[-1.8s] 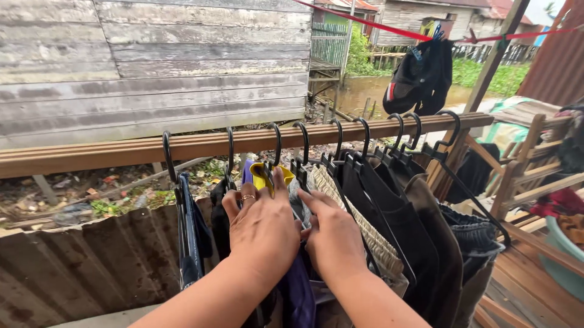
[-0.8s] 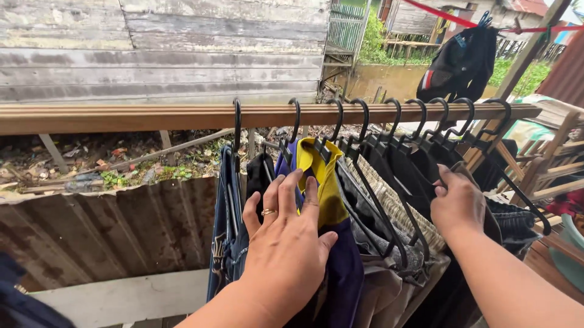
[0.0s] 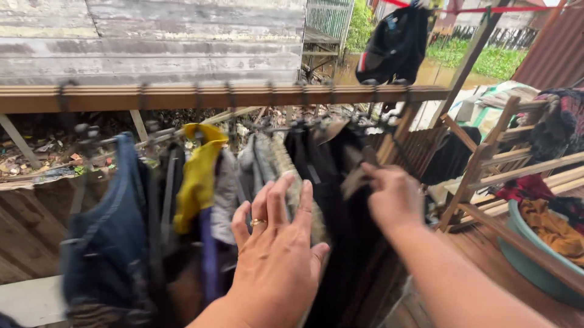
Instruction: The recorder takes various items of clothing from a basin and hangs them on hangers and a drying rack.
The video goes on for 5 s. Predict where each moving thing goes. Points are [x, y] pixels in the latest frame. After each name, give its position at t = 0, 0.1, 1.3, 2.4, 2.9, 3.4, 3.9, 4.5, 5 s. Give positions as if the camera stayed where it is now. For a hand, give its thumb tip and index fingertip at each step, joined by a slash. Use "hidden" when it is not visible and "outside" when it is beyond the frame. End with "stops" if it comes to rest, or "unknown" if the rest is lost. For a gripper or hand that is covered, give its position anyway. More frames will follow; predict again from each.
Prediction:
mustard orange garment: [552, 230] [552, 230] [552, 230] [552, 230] [552, 230] [552, 230] [515, 206] [550, 192] [533, 214]
brown shirt: [356, 173] [344, 173] [356, 197] stops
left hand: [322, 250]/[303, 184] [348, 251]/[329, 182] [423, 252]/[428, 204] [517, 241]/[511, 216] [541, 214]/[537, 205] [530, 231]/[515, 227] [510, 255]/[501, 245] [568, 192]/[575, 195] [527, 210]/[534, 215]
right hand: [375, 183]/[364, 166] [357, 185]/[351, 169] [435, 240]/[429, 239] [521, 227]/[507, 224] [541, 211]/[527, 205] [527, 225]/[518, 223] [525, 235]/[516, 235] [540, 208]/[525, 206] [554, 207]/[536, 209]

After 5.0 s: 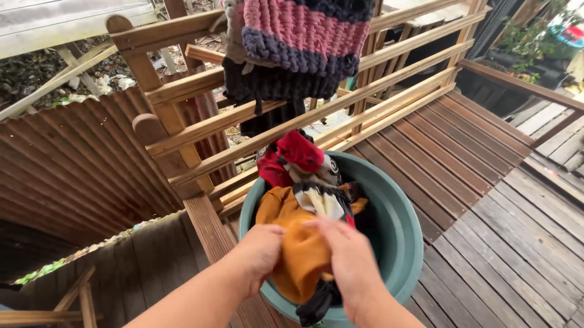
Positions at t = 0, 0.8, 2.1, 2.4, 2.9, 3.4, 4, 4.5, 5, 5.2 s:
black top with elastic neckline: [319, 303] [319, 303] [321, 221] [276, 252] [213, 314] outside outside outside outside hidden
mustard orange garment: [294, 241] [329, 170] [352, 206] [352, 206] [352, 206] [352, 206] hidden hidden hidden hidden
red, black and white garment: [324, 200] [371, 226] [379, 247] [379, 247] [379, 247] hidden hidden hidden hidden hidden
left hand: [290, 234]/[305, 236] [338, 122]/[326, 101] [302, 257]/[310, 236] [228, 204]/[256, 215] [184, 270]/[212, 272] outside unknown
right hand: [323, 224]/[307, 226] [345, 237]/[347, 236] [293, 239]/[286, 226] [253, 268]/[241, 254] outside/[177, 268] outside outside outside outside outside

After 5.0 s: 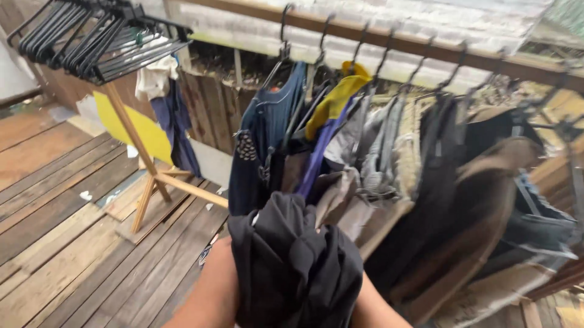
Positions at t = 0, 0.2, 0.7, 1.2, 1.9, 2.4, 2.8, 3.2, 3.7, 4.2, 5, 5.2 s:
black top with elastic neckline: [294, 266] [271, 234] [225, 207] [192, 186] [174, 136] [167, 105] [162, 110] [143, 100] [153, 103] [159, 107] [139, 84] [143, 92]
left hand: [251, 230]/[273, 231] [225, 194]/[248, 191] [184, 197]/[198, 198] [145, 135]/[160, 134] [158, 115]/[174, 116] [165, 77]/[177, 66] [145, 73]/[155, 87] [139, 65]/[151, 68] [153, 62]/[169, 78] [159, 95]/[169, 86] [114, 31]/[150, 15] [135, 66]/[151, 15]
right hand: [314, 250]/[316, 238] [291, 230]/[289, 219] [253, 211]/[248, 204] [229, 201]/[222, 196] [194, 104]/[199, 106] [174, 91]/[199, 99] [186, 83]/[190, 77] [151, 86]/[154, 73] [165, 91]/[172, 87] [191, 77]/[199, 68] [131, 96]/[170, 97] [164, 78]/[168, 79]

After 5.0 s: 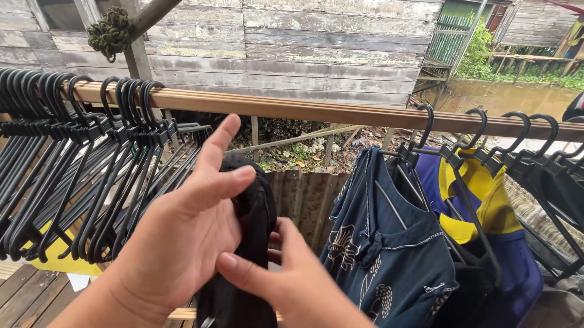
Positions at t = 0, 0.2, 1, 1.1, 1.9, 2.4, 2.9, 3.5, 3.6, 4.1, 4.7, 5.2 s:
black top with elastic neckline: [246, 237] [261, 250] [270, 230] [256, 222] [252, 239] [235, 253] [276, 247] [252, 239] [246, 240] [266, 244] [262, 251] [278, 271]
left hand: [240, 179]/[240, 126] [253, 217]/[253, 129] [203, 155]/[211, 153] [178, 131]/[192, 127] [255, 143]/[265, 168] [135, 202]/[154, 197] [284, 233]/[269, 182] [162, 135]/[172, 118] [161, 142]/[168, 126] [211, 174]/[218, 198] [210, 197]/[223, 183] [216, 240]/[237, 243]
right hand: [233, 259]/[254, 226] [280, 215]/[267, 208] [316, 220]/[320, 194] [334, 240]/[339, 221] [268, 226]/[261, 212] [345, 226]/[323, 197] [298, 205]/[269, 177] [363, 227]/[335, 179] [361, 229]/[329, 175] [367, 227]/[335, 212] [313, 200]/[298, 206] [331, 249]/[335, 220]

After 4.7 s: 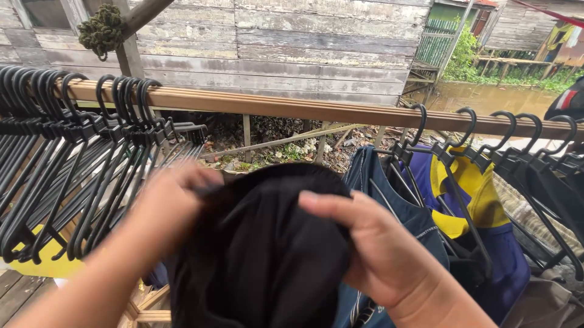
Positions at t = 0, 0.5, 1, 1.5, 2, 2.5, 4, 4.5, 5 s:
black top with elastic neckline: [260, 251] [274, 271] [250, 264] [272, 302] [281, 306] [280, 291] [282, 262] [306, 274] [306, 267]
black plastic hanger: hidden hidden hidden [175, 142] [176, 144] [183, 143] [251, 214] [234, 233] [258, 218]
left hand: [207, 197]/[220, 184] [212, 241]/[233, 244] [204, 194]/[227, 187] [169, 205]/[173, 201] [141, 213]/[159, 171] [144, 203]/[158, 162] [241, 239]/[246, 236] [274, 247]/[269, 241] [308, 257]/[320, 258]
right hand: [313, 201]/[298, 206] [327, 249]/[331, 220] [304, 251]/[303, 245] [281, 255]/[285, 235] [291, 272]/[290, 263] [282, 248]/[295, 231] [294, 248]/[295, 213] [321, 270]/[314, 240] [298, 238]/[315, 179]

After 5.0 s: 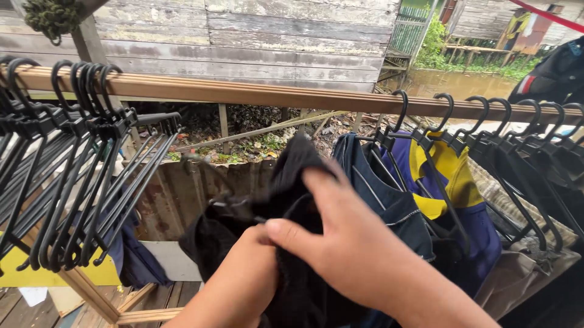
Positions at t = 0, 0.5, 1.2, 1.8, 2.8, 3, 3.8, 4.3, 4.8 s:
black top with elastic neckline: [283, 255] [289, 258] [282, 239] [300, 213] [295, 229] [290, 234] [283, 253] [268, 230] [257, 237]
black plastic hanger: [233, 208] [286, 181] [294, 114] [381, 81] [299, 97] [311, 100] [302, 133] [231, 90] [232, 104]
left hand: [287, 243]/[299, 243] [215, 175]/[228, 171] [189, 157]/[194, 169] [160, 182]/[153, 181] [212, 131]/[171, 140] [201, 134]/[177, 142] [185, 180]/[178, 172] [129, 166]/[142, 163] [131, 176]/[139, 178]
right hand: [273, 225]/[289, 164] [332, 185]/[337, 180] [354, 186]/[378, 147] [428, 144]/[420, 148] [369, 162]/[376, 169] [371, 168]/[373, 180] [414, 160]/[400, 166] [420, 155]/[407, 160] [409, 151]/[403, 149]

